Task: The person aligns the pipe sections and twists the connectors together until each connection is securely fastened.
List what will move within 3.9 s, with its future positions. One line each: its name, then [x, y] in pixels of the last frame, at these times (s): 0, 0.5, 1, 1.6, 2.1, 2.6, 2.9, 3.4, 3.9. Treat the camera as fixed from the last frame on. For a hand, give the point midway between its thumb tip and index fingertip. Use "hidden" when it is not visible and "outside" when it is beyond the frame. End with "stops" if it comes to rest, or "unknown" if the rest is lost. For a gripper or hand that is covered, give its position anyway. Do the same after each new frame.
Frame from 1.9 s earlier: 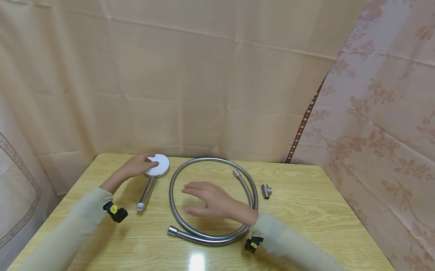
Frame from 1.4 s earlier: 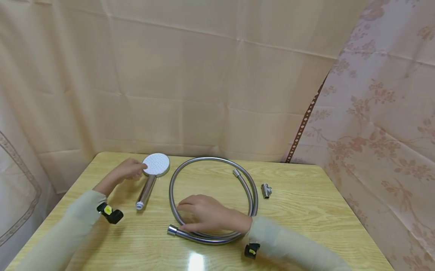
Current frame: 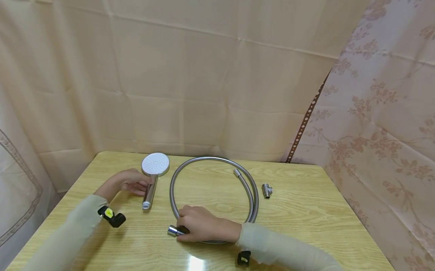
chrome shower head with white face: [154, 178] [153, 177] [153, 177] [155, 175] [160, 165] [166, 158] [171, 152] [180, 141] [182, 135]
left hand: [152, 184] [152, 183] [154, 183] [157, 183] [160, 172] [167, 165] [172, 159] [181, 148] [183, 142]
right hand: [181, 236] [178, 233] [176, 233] [175, 233] [172, 237] [171, 217] [176, 201] [186, 185] [185, 184]

